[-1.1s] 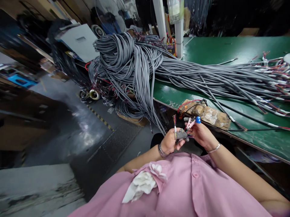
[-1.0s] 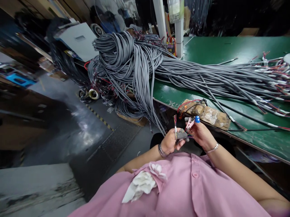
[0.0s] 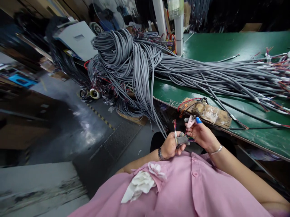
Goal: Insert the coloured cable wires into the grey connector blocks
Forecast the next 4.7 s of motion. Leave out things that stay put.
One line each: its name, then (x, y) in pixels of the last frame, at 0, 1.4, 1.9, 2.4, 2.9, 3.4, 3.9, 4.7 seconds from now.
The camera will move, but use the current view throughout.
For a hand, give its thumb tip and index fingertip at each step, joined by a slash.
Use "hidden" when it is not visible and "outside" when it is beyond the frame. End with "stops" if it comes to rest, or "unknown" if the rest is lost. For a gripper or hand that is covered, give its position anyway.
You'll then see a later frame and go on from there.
grey connector block: (182, 140) (182, 139) (181, 136) (180, 135) (181, 139) (186, 147) (186, 145) (182, 141)
grey cable with coloured wires: (176, 132) (174, 132) (173, 129) (173, 130) (174, 132) (182, 140) (182, 139) (176, 135)
left hand: (187, 138)/(186, 143) (186, 135)/(185, 141) (184, 132)/(185, 137) (184, 132)/(184, 137) (186, 136)/(184, 140) (193, 146)/(187, 153) (192, 145)/(189, 152) (186, 138)/(185, 146)
right hand: (198, 118)/(190, 123) (200, 116)/(190, 123) (194, 120)/(190, 125) (195, 118)/(188, 121) (198, 119)/(188, 128) (185, 139)/(187, 141) (189, 138)/(191, 139) (186, 136)/(187, 138)

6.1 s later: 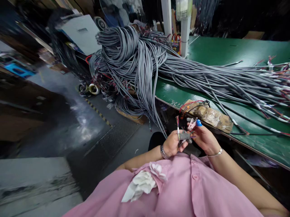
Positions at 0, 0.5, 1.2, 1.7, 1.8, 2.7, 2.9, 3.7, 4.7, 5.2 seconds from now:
grey connector block: (184, 136) (183, 137) (182, 135) (182, 136) (182, 136) (184, 143) stops
grey cable with coloured wires: (178, 128) (175, 130) (175, 128) (175, 128) (175, 128) (178, 136) (177, 136) (176, 134) (178, 139) (178, 138)
left hand: (189, 134)/(189, 139) (186, 134)/(187, 140) (186, 133)/(186, 138) (185, 134)/(186, 137) (186, 134)/(186, 137) (189, 140)/(188, 145) (189, 140)/(189, 146) (186, 141)/(188, 146) (189, 143)/(185, 148) (188, 140)/(185, 146)
right hand: (197, 121)/(192, 122) (197, 121)/(192, 124) (199, 120)/(192, 125) (198, 120)/(193, 124) (198, 120)/(192, 123) (193, 136)/(192, 138) (190, 137)/(191, 138) (190, 136)/(190, 138) (187, 140)/(188, 141) (188, 139)/(188, 139)

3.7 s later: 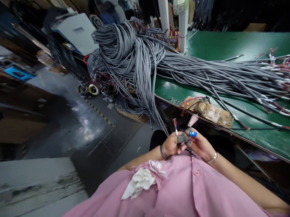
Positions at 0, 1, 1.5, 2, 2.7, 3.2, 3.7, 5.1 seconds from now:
grey connector block: (182, 139) (184, 141) (184, 139) (182, 139) (182, 139) (184, 133) (186, 135) (180, 136)
grey cable with coloured wires: (176, 131) (178, 136) (178, 135) (177, 134) (175, 134) (177, 127) (180, 128) (174, 131)
left hand: (186, 137)/(188, 143) (189, 140)/(185, 145) (189, 137)/(186, 143) (188, 137)/(184, 142) (187, 137)/(185, 143) (189, 131)/(187, 135) (191, 132)/(189, 137) (184, 132)/(185, 137)
right hand: (190, 133)/(191, 134) (188, 136)/(188, 138) (189, 136)/(189, 135) (192, 134)/(190, 133) (193, 131)/(195, 134) (201, 116)/(191, 122) (198, 118)/(191, 123) (188, 132)/(189, 135)

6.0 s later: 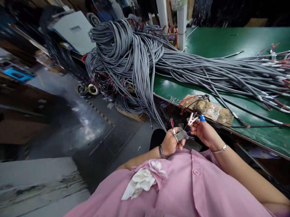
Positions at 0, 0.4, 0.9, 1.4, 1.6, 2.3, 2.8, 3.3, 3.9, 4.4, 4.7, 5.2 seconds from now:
grey connector block: (181, 136) (184, 134) (183, 135) (185, 141) (185, 141) (181, 138) (177, 135) (182, 131) (182, 134) (186, 142) (183, 137) (180, 136)
grey cable with coloured wires: (174, 130) (177, 127) (176, 129) (179, 135) (180, 134) (174, 133) (170, 130) (174, 125) (175, 129) (181, 135) (176, 132) (174, 133)
left hand: (186, 132)/(185, 138) (189, 130)/(188, 136) (188, 131)/(186, 137) (191, 139)/(187, 144) (191, 139)/(187, 145) (185, 135)/(183, 142) (181, 131)/(180, 136) (185, 127)/(186, 133) (186, 130)/(185, 136) (192, 140)/(188, 145) (187, 134)/(185, 141) (185, 133)/(183, 139)
right hand: (200, 116)/(192, 122) (200, 115)/(191, 122) (201, 114)/(191, 120) (189, 133)/(190, 135) (190, 133)/(190, 136) (188, 136)/(189, 136) (196, 124)/(192, 128) (198, 116)/(195, 122) (201, 115)/(191, 120) (188, 133)/(190, 135) (193, 138)/(191, 135) (188, 135)/(188, 135)

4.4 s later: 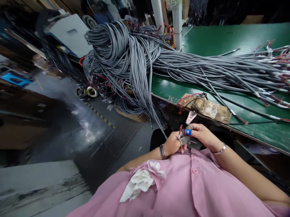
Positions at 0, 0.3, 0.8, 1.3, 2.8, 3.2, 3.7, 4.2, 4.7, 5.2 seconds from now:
grey connector block: (184, 140) (181, 136) (179, 135) (179, 133) (180, 134) (184, 141) (184, 141) (180, 130) stops
grey cable with coloured wires: (179, 134) (174, 131) (172, 132) (171, 129) (172, 129) (179, 135) (178, 135) (173, 126) (174, 126) (175, 127)
left hand: (190, 139)/(187, 144) (185, 133)/(184, 139) (184, 132)/(182, 138) (182, 128)/(182, 133) (183, 129)/(182, 135) (191, 139)/(188, 143) (190, 138)/(187, 144) (184, 126)/(184, 131) stops
right hand: (186, 131)/(188, 134) (191, 137)/(189, 134) (186, 133)/(187, 133) (197, 114)/(189, 120) (199, 114)/(188, 120) (186, 131)/(187, 133) (190, 130)/(191, 131) (196, 114)/(188, 120) (197, 112)/(190, 116) (197, 112)/(189, 117)

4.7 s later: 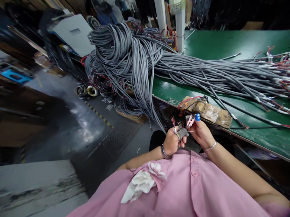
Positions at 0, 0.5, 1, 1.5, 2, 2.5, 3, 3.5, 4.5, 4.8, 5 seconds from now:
grey connector block: (182, 133) (182, 134) (183, 141) (179, 136) (179, 138) (181, 135) (183, 134) (179, 135) (182, 134) (181, 137) (178, 136)
grey cable with coloured wires: (175, 129) (175, 130) (178, 136) (173, 132) (171, 134) (173, 130) (176, 129) (171, 133) (179, 130) (176, 134) (173, 133)
left hand: (186, 130)/(185, 136) (186, 129)/(185, 135) (189, 139)/(186, 143) (183, 132)/(184, 138) (182, 135)/(184, 140) (185, 131)/(187, 137) (189, 132)/(189, 137) (183, 131)/(184, 135) (186, 131)/(186, 135) (184, 133)/(184, 137) (183, 133)/(184, 136)
right hand: (198, 115)/(190, 119) (198, 115)/(190, 120) (187, 134)/(187, 134) (189, 135)/(189, 134) (185, 133)/(186, 135) (198, 118)/(189, 124) (200, 115)/(189, 120) (198, 115)/(190, 120) (196, 117)/(191, 119) (200, 117)/(191, 121) (199, 122)/(194, 125)

